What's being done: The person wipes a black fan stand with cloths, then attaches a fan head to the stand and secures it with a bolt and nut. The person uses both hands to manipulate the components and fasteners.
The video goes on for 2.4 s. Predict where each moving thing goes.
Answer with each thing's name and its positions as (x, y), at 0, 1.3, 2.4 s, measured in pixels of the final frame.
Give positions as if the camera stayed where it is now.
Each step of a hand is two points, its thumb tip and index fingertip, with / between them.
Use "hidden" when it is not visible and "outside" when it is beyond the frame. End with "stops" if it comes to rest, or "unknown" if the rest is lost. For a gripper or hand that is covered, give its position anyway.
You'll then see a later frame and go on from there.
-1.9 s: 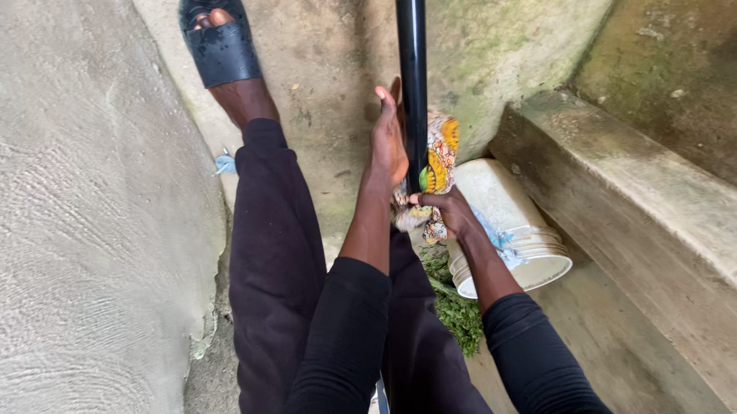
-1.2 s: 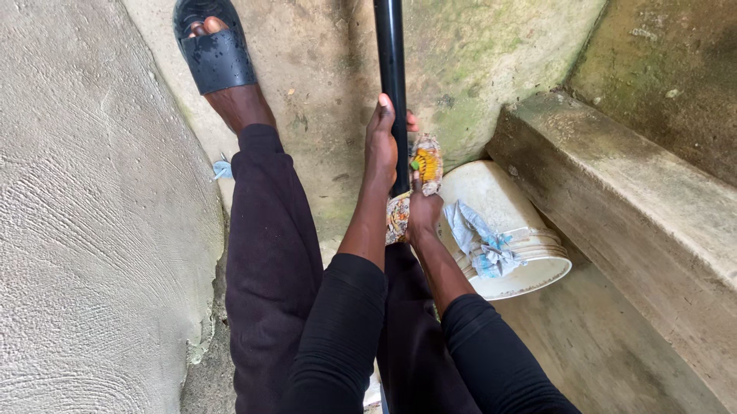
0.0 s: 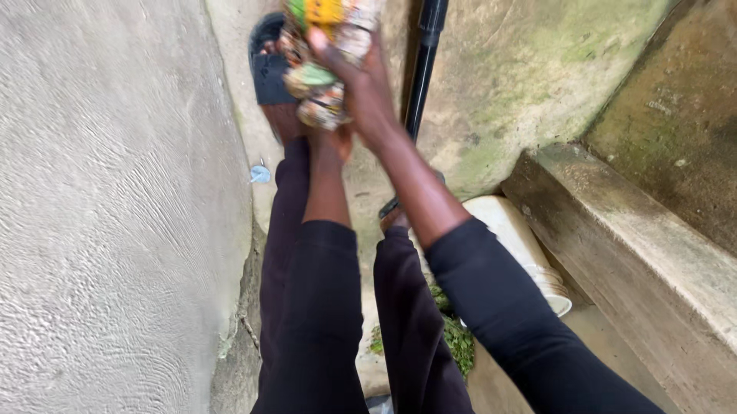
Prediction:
black fan stand pole: (423, 75) (430, 60) (456, 96)
colorful patterned cloth: (325, 52) outside outside
left hand: (300, 94)/(314, 78) (429, 104)/(429, 102) (467, 13)/outside
right hand: (318, 52)/(339, 15) outside (444, 112)/(455, 105)

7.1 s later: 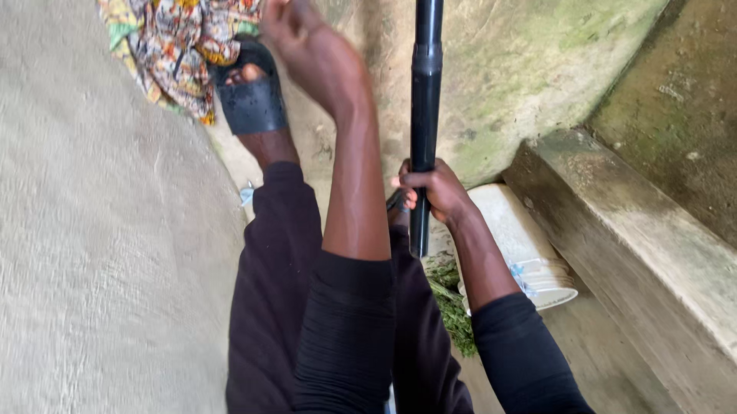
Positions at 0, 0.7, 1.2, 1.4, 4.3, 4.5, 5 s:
black fan stand pole: (424, 127) (417, 127) (429, 116) (429, 110) (431, 72) stops
left hand: (285, 26)/(268, 24) (504, 114)/(541, 74) outside outside unknown
right hand: (399, 183)/(406, 183) (392, 191)/(401, 191) (405, 190)/(404, 179) (402, 190)/(405, 191) (403, 145)/(413, 147) (406, 144)/(415, 149) (414, 134)/(421, 158)

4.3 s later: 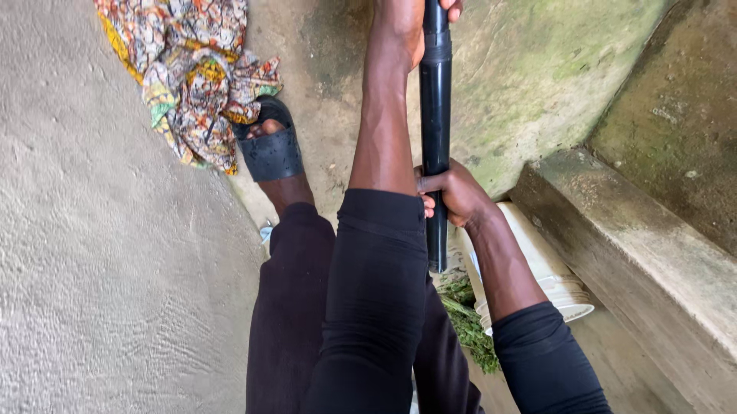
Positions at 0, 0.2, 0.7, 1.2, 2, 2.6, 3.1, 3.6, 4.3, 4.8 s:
black fan stand pole: (435, 121) (435, 121) (434, 123) (431, 117) (429, 120) (428, 125) (423, 135) (397, 116) (401, 153) (403, 157)
right hand: (414, 187)/(424, 188) (417, 186)/(426, 190) (424, 177)/(432, 197) (410, 171)/(415, 172) (406, 182)/(411, 180) (404, 181)/(409, 184) (407, 192)/(405, 173) (446, 159)/(441, 144) (404, 51)/(402, 48) (430, 35)/(408, 47)

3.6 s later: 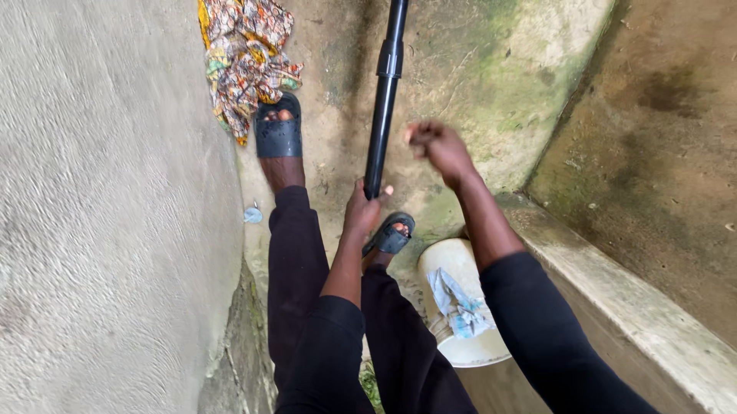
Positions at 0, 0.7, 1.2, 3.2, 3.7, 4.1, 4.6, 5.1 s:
black fan stand pole: (383, 109) (383, 129) (384, 134) (398, 143) (402, 151) (398, 146) (392, 122) (393, 126)
left hand: (388, 187)/(376, 184) (382, 209)/(366, 185) (385, 208)/(372, 185) (400, 210)/(385, 188) (403, 210)/(387, 187) (401, 211)/(385, 188) (392, 213)/(382, 191) (394, 212)/(382, 190)
right hand: (414, 133)/(412, 127) (396, 51)/(395, 53) (413, 48)/(398, 57) unknown

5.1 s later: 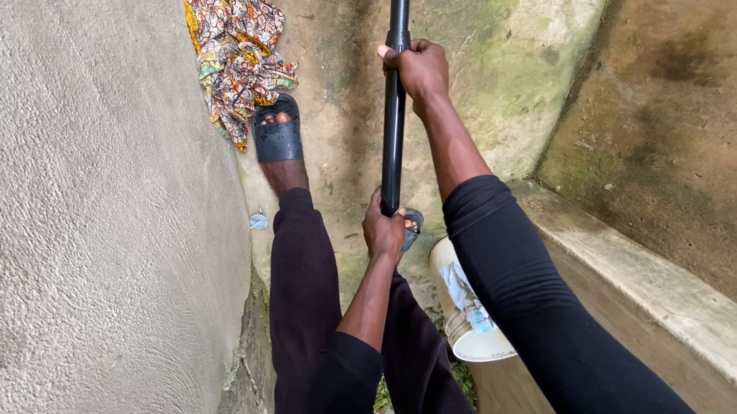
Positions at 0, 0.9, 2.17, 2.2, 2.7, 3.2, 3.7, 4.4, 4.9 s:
left hand: (403, 210)/(388, 188) (396, 155)/(387, 147) (406, 153)/(396, 142) (406, 153)/(396, 143) (413, 142)/(404, 155) (410, 147)/(403, 158) stops
right hand: (385, 53)/(393, 55) (388, 52)/(394, 57) (393, 42)/(397, 48) (392, 39)/(394, 44) (378, 52)/(377, 48) (373, 50)/(384, 49) (377, 55)/(375, 60) (379, 52)/(376, 45) (377, 49)/(389, 44)

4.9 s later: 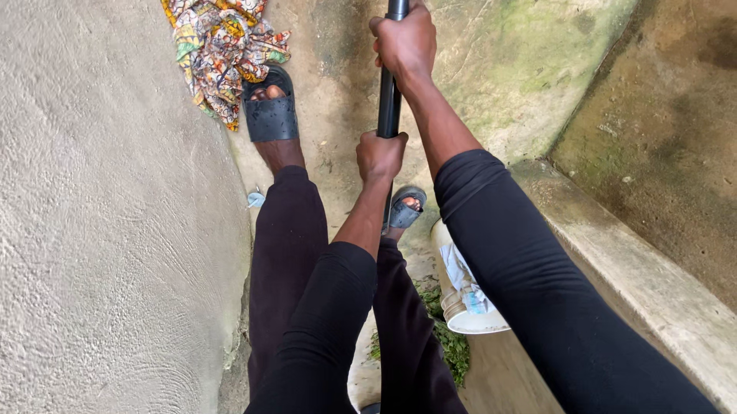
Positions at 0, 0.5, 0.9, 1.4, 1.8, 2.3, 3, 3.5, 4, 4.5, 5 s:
black fan stand pole: (389, 109) (389, 110) (396, 109) (394, 113) (397, 114) (391, 113) (405, 110) (399, 116) (397, 122) (393, 128) (382, 114)
left hand: (405, 138)/(397, 147) (409, 138)/(404, 147) (411, 137)/(401, 145) (416, 141)/(408, 147) (412, 140)/(408, 150) (409, 139)/(401, 148) (420, 139)/(414, 150) (415, 136)/(406, 147) (414, 131)/(406, 145) (405, 138)/(394, 133) (388, 142)/(369, 114)
right hand: (375, 24)/(389, 16) (372, 30)/(375, 29) (382, 27)/(381, 33) (387, 34)/(375, 34) (383, 47)/(381, 49) (373, 46)/(380, 47) (392, 46)/(390, 48) (385, 43)/(394, 50) (392, 41)/(402, 48) (396, 90)/(402, 97) (421, 157)/(421, 162)

